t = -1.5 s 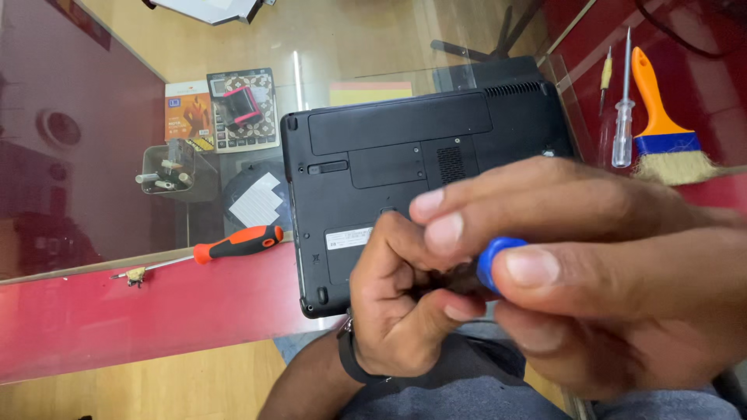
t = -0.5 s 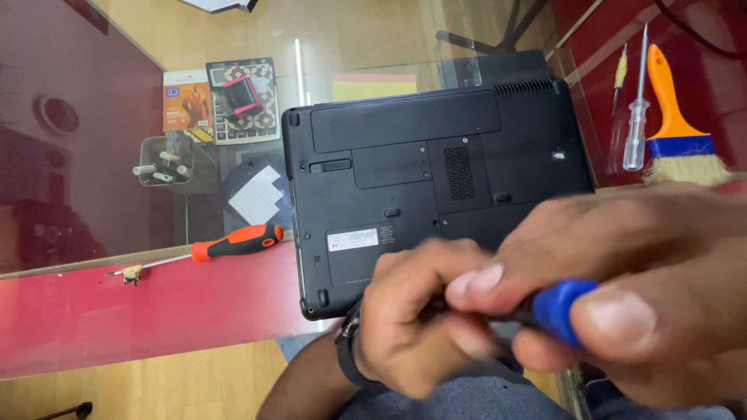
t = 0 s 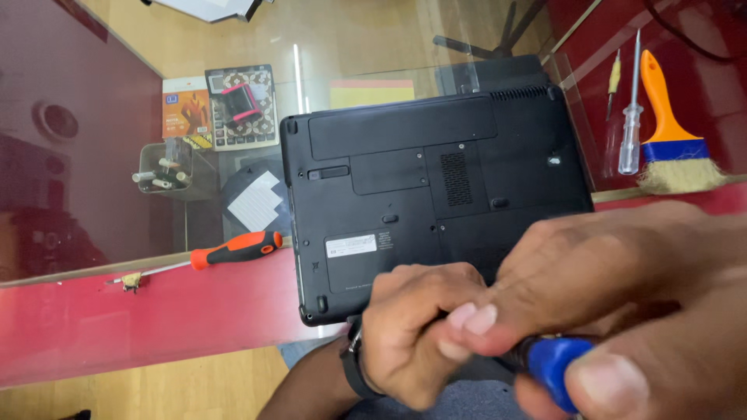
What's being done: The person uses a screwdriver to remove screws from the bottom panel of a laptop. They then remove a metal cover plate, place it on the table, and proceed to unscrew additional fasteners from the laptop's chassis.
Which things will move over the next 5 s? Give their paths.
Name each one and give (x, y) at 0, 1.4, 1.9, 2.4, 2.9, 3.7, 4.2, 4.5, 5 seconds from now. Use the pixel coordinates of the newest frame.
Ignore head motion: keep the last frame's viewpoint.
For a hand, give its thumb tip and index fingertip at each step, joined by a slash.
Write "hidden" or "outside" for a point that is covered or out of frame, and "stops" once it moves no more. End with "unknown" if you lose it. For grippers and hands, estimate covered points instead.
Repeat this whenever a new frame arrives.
black screwdriver with blue cap: (514, 352) hidden hidden hidden (489, 306) (516, 318) (515, 349) (496, 352) (503, 285)
left hand: (472, 345)/(481, 313) (474, 348)/(490, 319) (467, 350)/(473, 307) (470, 349)/(452, 292) (452, 332)/(464, 293) (478, 329)/(495, 298) (463, 338)/(480, 321) (465, 347)/(464, 330) (408, 311)/(450, 267)

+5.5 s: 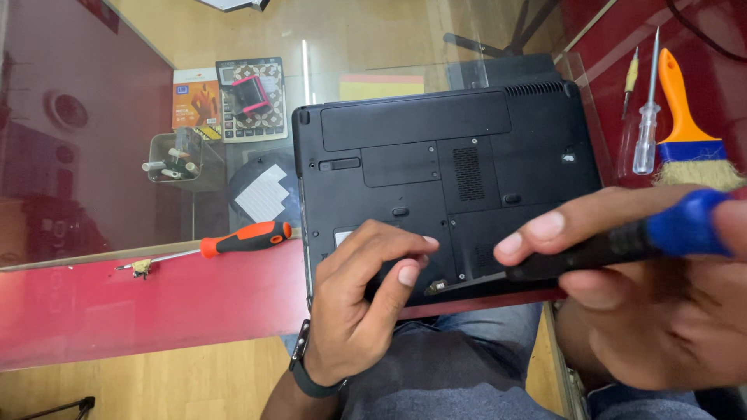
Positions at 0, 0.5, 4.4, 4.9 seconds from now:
black screwdriver with blue cap: (549, 265) (571, 257) hidden (563, 265)
left hand: (410, 262)/(431, 248) (426, 289)/(431, 247) (225, 282)/(232, 282) (241, 298)/(248, 291)
right hand: (589, 262)/(629, 214) (694, 259)/(675, 274) unknown

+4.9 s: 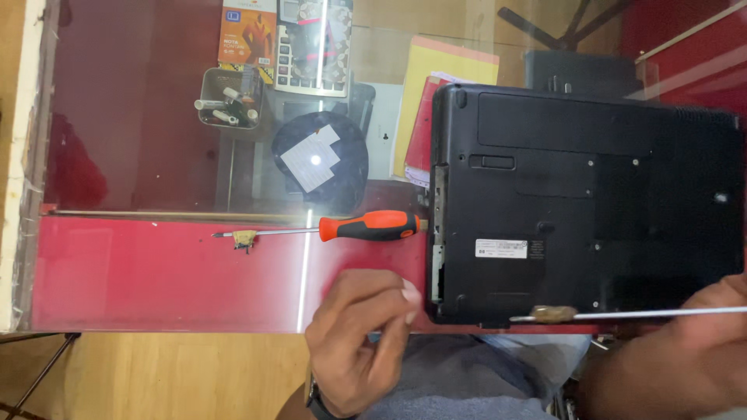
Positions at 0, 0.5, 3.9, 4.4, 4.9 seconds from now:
black screwdriver with blue cap: (712, 312) (676, 332) outside outside outside
left hand: (400, 305)/(411, 299) (422, 321)/(411, 311) (387, 128)/(424, 108) (347, 131)/(365, 98) (352, 133)/(360, 110)
right hand: outside/(731, 288) (721, 320)/(710, 330) outside unknown

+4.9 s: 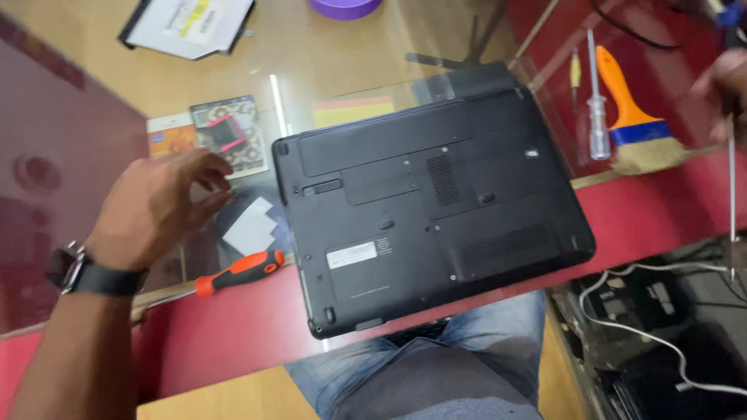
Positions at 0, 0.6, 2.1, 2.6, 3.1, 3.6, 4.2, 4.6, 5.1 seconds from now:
black screwdriver with blue cap: (732, 146) (678, 147) (576, 153) (568, 155) (549, 108) (517, 67) stops
silver optical drive: (189, 21) (201, 12) (204, 144) (200, 144) (214, 159) (124, 202) (101, 166) (69, 98) (151, 229)
orange and black screwdriver: (212, 283) (212, 283) (212, 283) (212, 283) (212, 283) (212, 283) (164, 274) (147, 214) (124, 222)
left hand: (222, 199)/(224, 179) (221, 46)/outside (160, 219)/(172, 135) (53, 173)/(195, 150) (14, 199)/(232, 182) (142, 260)/(195, 256) (119, 208)/(127, 206) (74, 151)/(53, 103) (97, 278)/(70, 245)
right hand: (707, 78)/(695, 101) (684, 88)/(664, 113) (535, 102)/(531, 62) (529, 98)/(529, 59) (533, 96)/(538, 49) (537, 86)/(552, 42) (546, 79)/(551, 45) (547, 83)/(550, 51) (550, 77)/(548, 51)

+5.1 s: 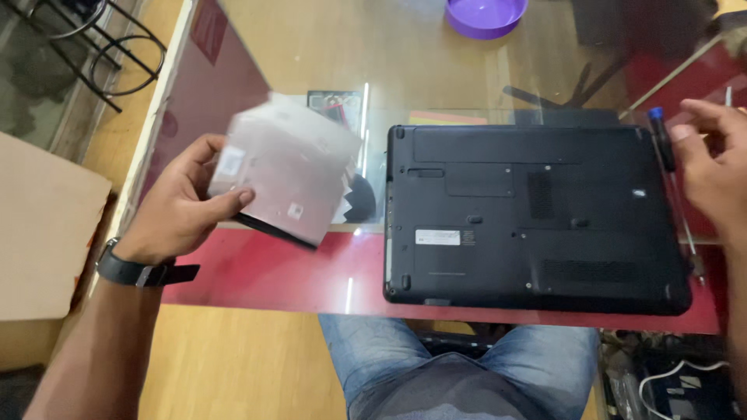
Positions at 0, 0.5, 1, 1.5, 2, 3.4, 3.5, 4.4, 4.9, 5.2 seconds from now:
silver optical drive: (286, 171) (322, 219) (331, 214) (339, 231) (339, 231) (353, 232) (354, 233) (370, 238) (383, 239) (390, 235)
left hand: (250, 193)/(241, 162) (281, 190)/(291, 171) (300, 179)/(312, 167) (315, 186)/(320, 177) (313, 182)/(316, 180) (340, 192)/(326, 162) (331, 196)/(321, 165) (362, 204)/(350, 175) (381, 206)/(357, 165) (354, 212)/(361, 165)
right hand: (680, 128)/(685, 103) (642, 143)/(647, 119) (640, 143)/(647, 121) (642, 144)/(646, 121) (641, 146)/(648, 120) (635, 145)/(643, 120) (636, 145)/(641, 121) (616, 157)/(637, 119) stops

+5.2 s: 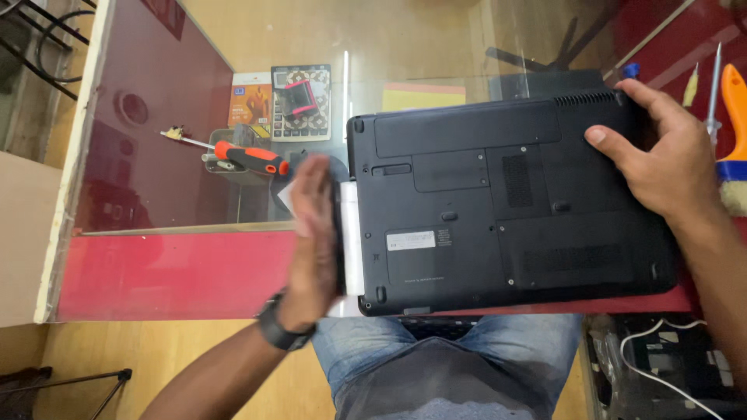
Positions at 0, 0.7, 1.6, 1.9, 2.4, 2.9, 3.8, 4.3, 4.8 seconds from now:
black screwdriver with blue cap: (630, 72) (630, 72) (630, 72) (630, 72) (630, 72) (630, 72) (659, 158) (698, 153) outside
left hand: (301, 220)/(314, 159) (374, 258)/(367, 178) (415, 309)/(336, 219) (408, 310)/(344, 216) (302, 271)/(281, 209) (234, 280)/(244, 221) (280, 233)/(264, 211) (299, 160)/(294, 151) (294, 156)/(285, 151)
right hand: (594, 131)/(620, 85) (596, 128)/(625, 80) (599, 128)/(627, 79) (599, 129)/(629, 79) outside outside (658, 176)/(664, 179) unknown

